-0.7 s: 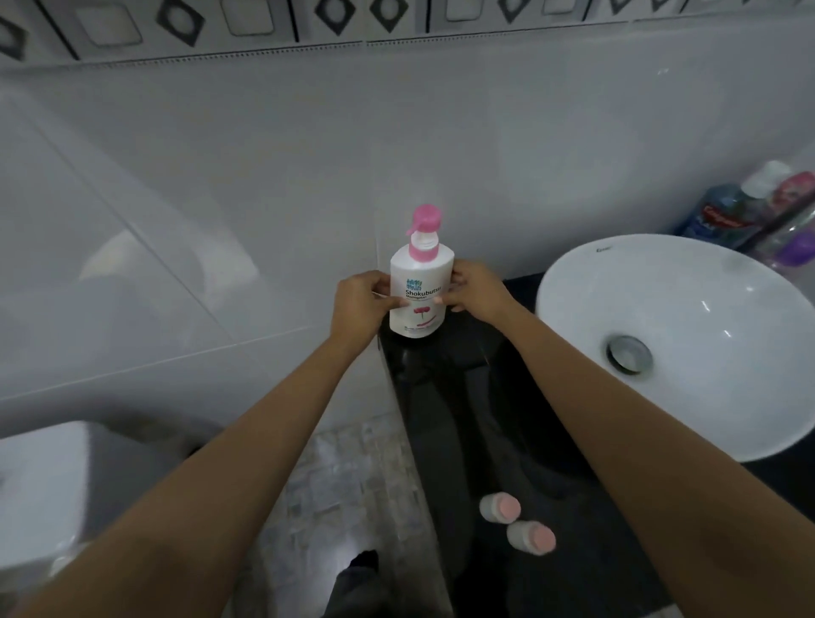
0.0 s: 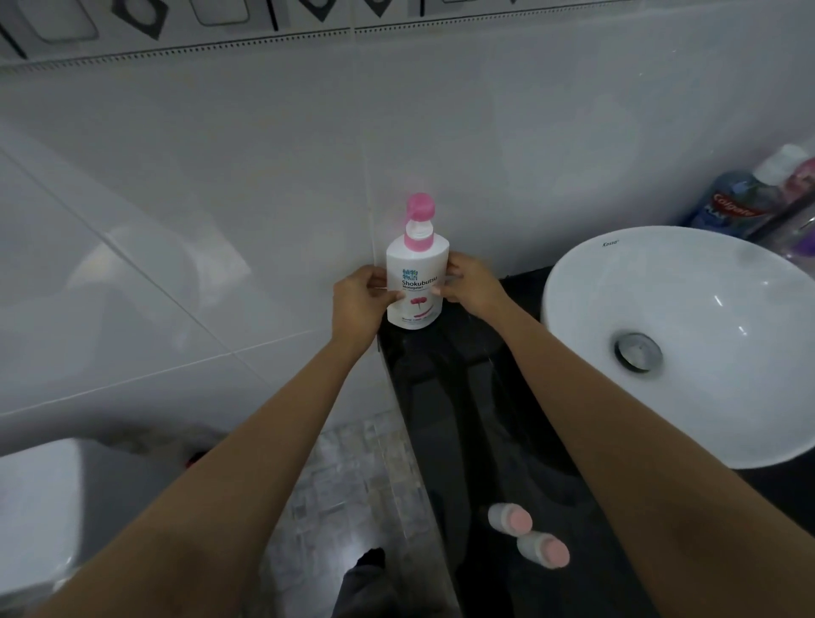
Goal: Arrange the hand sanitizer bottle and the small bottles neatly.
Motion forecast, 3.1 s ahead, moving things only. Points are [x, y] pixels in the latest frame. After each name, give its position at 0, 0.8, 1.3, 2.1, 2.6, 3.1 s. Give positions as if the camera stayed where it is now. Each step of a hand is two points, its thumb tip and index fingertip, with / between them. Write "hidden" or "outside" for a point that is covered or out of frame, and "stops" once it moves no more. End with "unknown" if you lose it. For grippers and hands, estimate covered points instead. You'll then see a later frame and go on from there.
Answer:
small white bottle with pink cap: [509, 519] [509, 519] [511, 520] [415, 343] [413, 332] [413, 333]
small white bottle with pink cap: [544, 549] [544, 549] [545, 549] [452, 337] [439, 329] [438, 330]
left hand: [403, 295]/[389, 283] [499, 516]/[528, 466] [508, 544]/[520, 514] [422, 363]/[411, 346] [421, 348]/[409, 333] [418, 351]/[407, 334]
right hand: [436, 293]/[434, 264] [611, 503]/[585, 457] [529, 565]/[544, 538] [448, 352]/[452, 336] [436, 342]/[440, 331] [437, 344]/[440, 325]

